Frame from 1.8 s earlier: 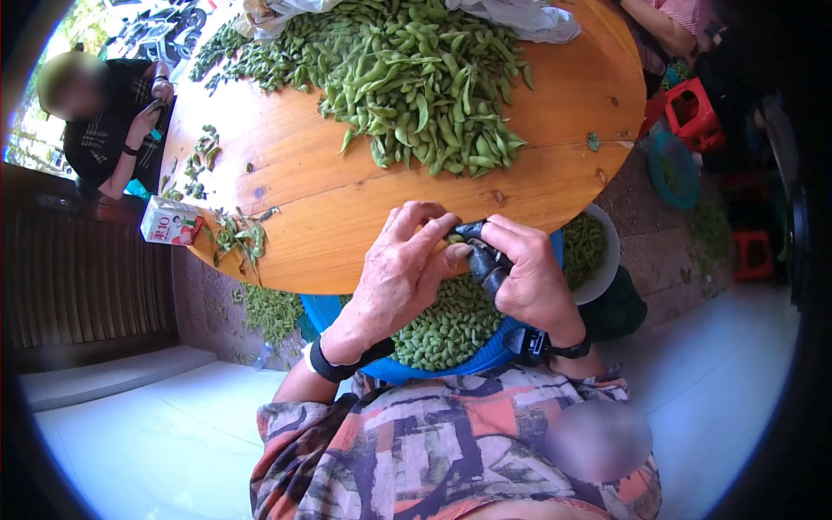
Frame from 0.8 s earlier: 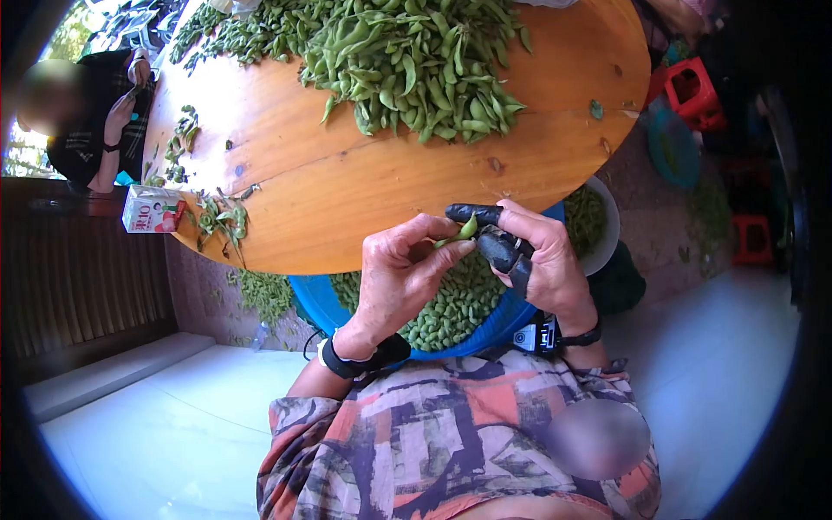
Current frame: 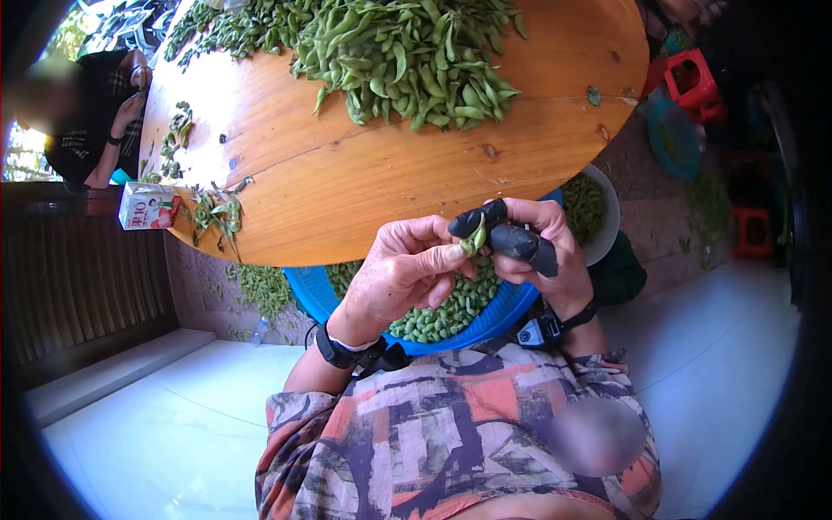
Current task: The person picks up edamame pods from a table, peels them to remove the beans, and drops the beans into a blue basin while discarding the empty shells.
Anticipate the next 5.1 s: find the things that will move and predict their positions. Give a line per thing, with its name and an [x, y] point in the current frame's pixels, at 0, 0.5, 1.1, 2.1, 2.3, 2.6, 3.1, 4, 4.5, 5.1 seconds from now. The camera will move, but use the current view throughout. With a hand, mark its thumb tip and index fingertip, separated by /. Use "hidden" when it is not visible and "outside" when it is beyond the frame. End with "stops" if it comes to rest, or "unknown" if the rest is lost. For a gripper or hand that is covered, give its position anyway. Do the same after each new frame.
green edamame pod: [474, 238] [471, 245] [462, 255] [467, 251] [459, 257] [461, 259] [600, 221] hidden hidden hidden
sprig of joined edamame pods: hidden hidden hidden hidden hidden hidden hidden [448, 165] [449, 173] [463, 190]
left hand: [460, 245]/[463, 247] [467, 254]/[476, 242] [460, 255]/[469, 238] [456, 258]/[471, 269] [453, 261]/[470, 258] [455, 266]/[474, 255] [441, 221]/[465, 202] [447, 203]/[451, 201] [445, 211]/[443, 210] [465, 227]/[461, 228]
right hand: [508, 229]/[478, 231] [497, 252]/[487, 251] [492, 276]/[483, 253] [493, 265]/[478, 249] [496, 273]/[488, 251] [499, 269]/[487, 247] [627, 225]/[613, 211] [482, 217]/[457, 201] [483, 216]/[470, 223] [498, 217]/[470, 214]

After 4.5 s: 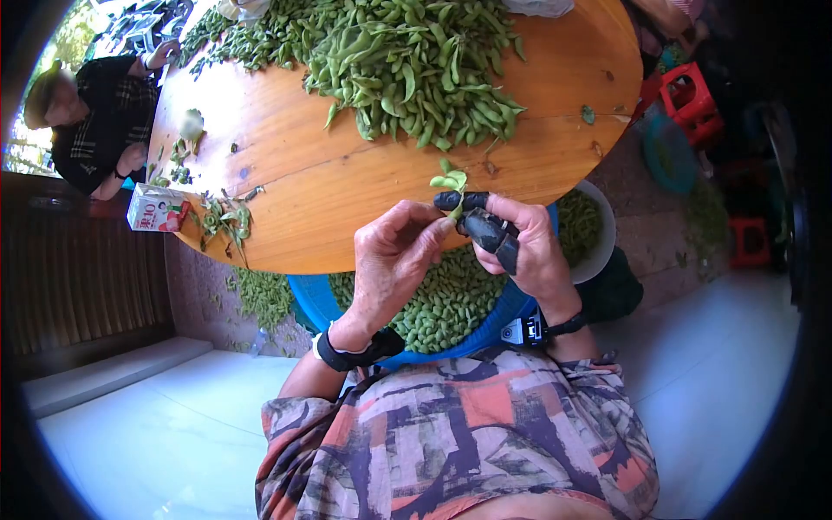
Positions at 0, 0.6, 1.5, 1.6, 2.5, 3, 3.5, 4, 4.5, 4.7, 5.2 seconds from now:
sprig of joined edamame pods: [452, 187] [466, 202] [469, 223] [469, 223] [440, 253] [463, 278] [470, 250] [478, 253] [472, 254] stops
left hand: [449, 222]/[446, 222] [466, 237]/[463, 238] [470, 265]/[457, 262] [470, 266]/[455, 266] [443, 288]/[460, 264] [421, 287]/[422, 263] [465, 277]/[462, 265] [482, 283]/[479, 273] [474, 284]/[471, 275] stops
right hand: [483, 227]/[471, 234] [497, 228]/[472, 225] [476, 255]/[467, 240] [478, 259]/[467, 245] [463, 289]/[458, 269] [486, 300]/[487, 288] [524, 283]/[515, 269] [507, 287]/[497, 272] [508, 293]/[495, 272] [511, 292]/[492, 269] [510, 288]/[494, 265]

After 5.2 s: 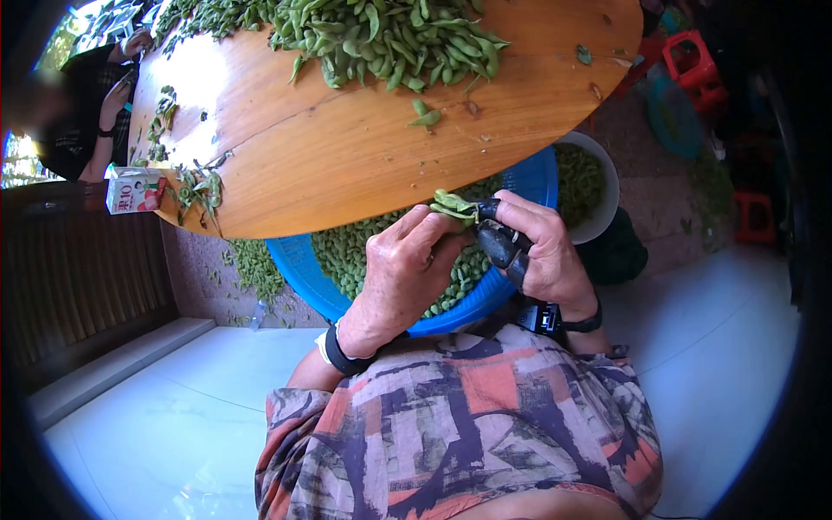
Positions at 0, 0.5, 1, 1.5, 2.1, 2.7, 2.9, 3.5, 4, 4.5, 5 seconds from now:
sprig of joined edamame pods: [454, 207] [465, 215] [452, 216] [443, 217] [456, 234] [458, 234] [455, 237] [441, 234] [450, 225] [443, 230] [437, 216]
left hand: [462, 237]/[457, 230] [453, 227]/[464, 233] [468, 235]/[457, 247] [444, 241]/[448, 240] [448, 249]/[445, 257] [448, 241]/[447, 254] [450, 245]/[440, 262] [438, 243]/[438, 260] [442, 248]/[453, 256] [431, 241]/[436, 260] [426, 236]/[437, 245]
right hand: [503, 245]/[482, 217] [506, 232]/[483, 230] [489, 252]/[476, 232] [475, 248]/[467, 232] [485, 249]/[464, 256] [488, 244]/[461, 246] [471, 254]/[457, 253] [466, 249]/[454, 242] [461, 251]/[453, 244] [460, 257]/[451, 240] [470, 254]/[457, 256]

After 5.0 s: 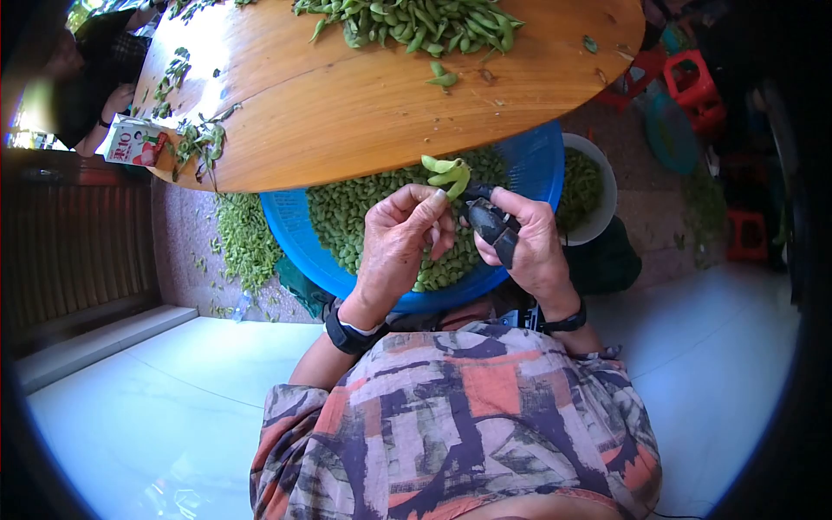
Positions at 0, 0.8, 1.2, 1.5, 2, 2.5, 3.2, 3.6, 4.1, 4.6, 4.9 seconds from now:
sprig of joined edamame pods: [449, 174] [446, 187] [443, 191] [503, 178] hidden hidden hidden hidden hidden hidden hidden
short edamame pod: [446, 79] [446, 79] [446, 79] [446, 79] [446, 79] [446, 79] [495, 143] [483, 190] [481, 204] [475, 220] hidden
left hand: [436, 194]/[446, 207] [438, 198]/[451, 205] [450, 210]/[447, 206] [455, 225]/[467, 216] [438, 81]/[441, 67] [568, 122]/[581, 83] [491, 156]/[479, 143] [480, 202]/[454, 163] [477, 214]/[454, 172] [472, 226]/[466, 204] [444, 219]/[456, 189]
right hand: [482, 217]/[468, 218] [480, 202]/[461, 208] [479, 220]/[467, 203] [537, 206]/[521, 204] [630, 215]/[627, 183] [624, 239]/[610, 194] [544, 177]/[523, 165] [509, 213]/[502, 205] [518, 211]/[499, 215] [494, 239]/[489, 224] [474, 239]/[469, 219]

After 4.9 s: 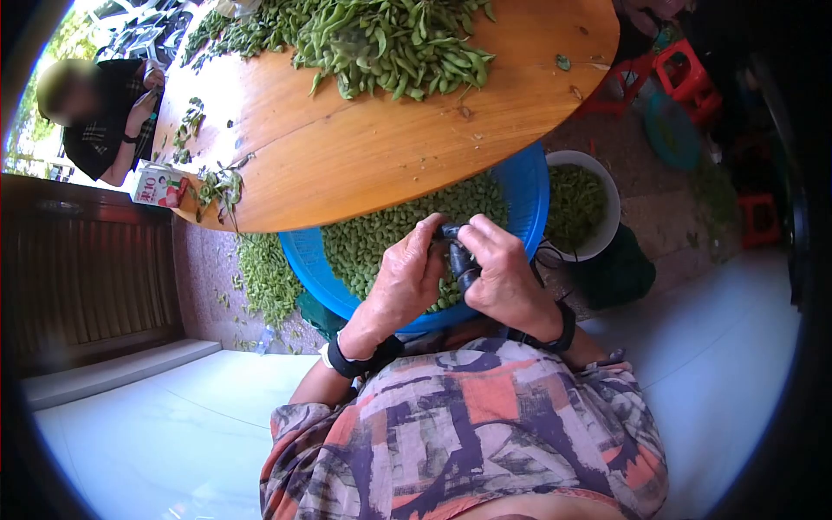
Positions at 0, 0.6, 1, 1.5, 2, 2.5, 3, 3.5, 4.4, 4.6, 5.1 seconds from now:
green edamame pod: hidden hidden hidden hidden [433, 122] [437, 138] [447, 142] [437, 155] hidden hidden hidden
curved green edamame pod: hidden hidden hidden [527, 87] [527, 87] [527, 87] [527, 87] [527, 87] [527, 87] [528, 91] [530, 104]
left hand: [437, 246]/[444, 219] [415, 277]/[429, 264] [365, 220]/[374, 198] [400, 94]/[392, 87] [426, 144]/[420, 136] [426, 158]/[425, 142] [443, 162]/[436, 160] [435, 157]/[450, 166] [514, 150]/[511, 136] [548, 100]/[534, 81] [510, 109]/[515, 104]
right hand: [464, 262]/[456, 245] [423, 170]/[401, 146] [401, 138]/[398, 130] [631, 106]/[628, 81] [494, 133]/[478, 137] [463, 142]/[458, 156] [469, 140]/[445, 139] [470, 175]/[450, 149] [627, 203]/[619, 180] [637, 204]/[631, 179] [556, 141]/[534, 132]

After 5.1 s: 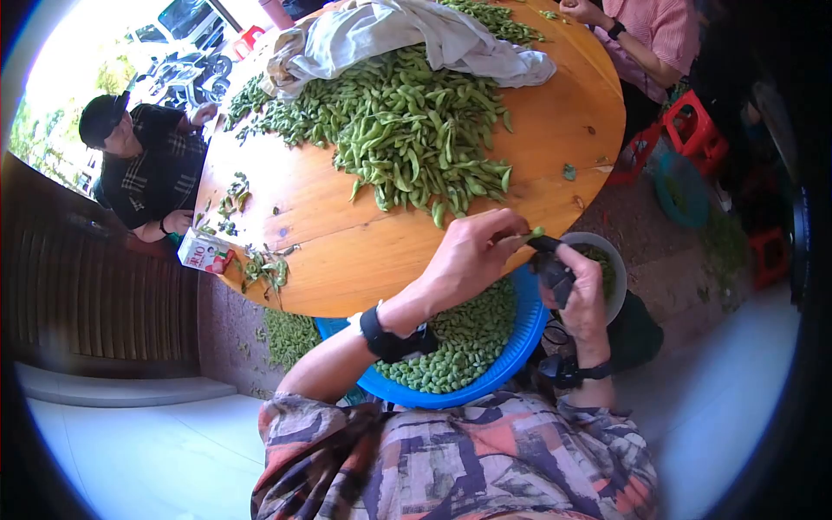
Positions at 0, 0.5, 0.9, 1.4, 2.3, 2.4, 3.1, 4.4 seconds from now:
curved green edamame pod: [530, 235] [453, 263] [456, 268] [447, 281] [461, 297] [460, 302] hidden hidden
left hand: [515, 238]/[519, 234] [443, 270]/[430, 246] [450, 276]/[449, 252] [448, 288]/[456, 267] [460, 308]/[458, 306] [459, 311]/[455, 311] [439, 329]/[440, 335] [426, 215]/[423, 205]
right hand: [550, 262]/[534, 253] [482, 255]/[456, 261] [475, 274]/[454, 275] [469, 305]/[459, 284] [490, 317]/[467, 288] [496, 323]/[470, 296] [480, 335]/[463, 317] [592, 275]/[589, 263]

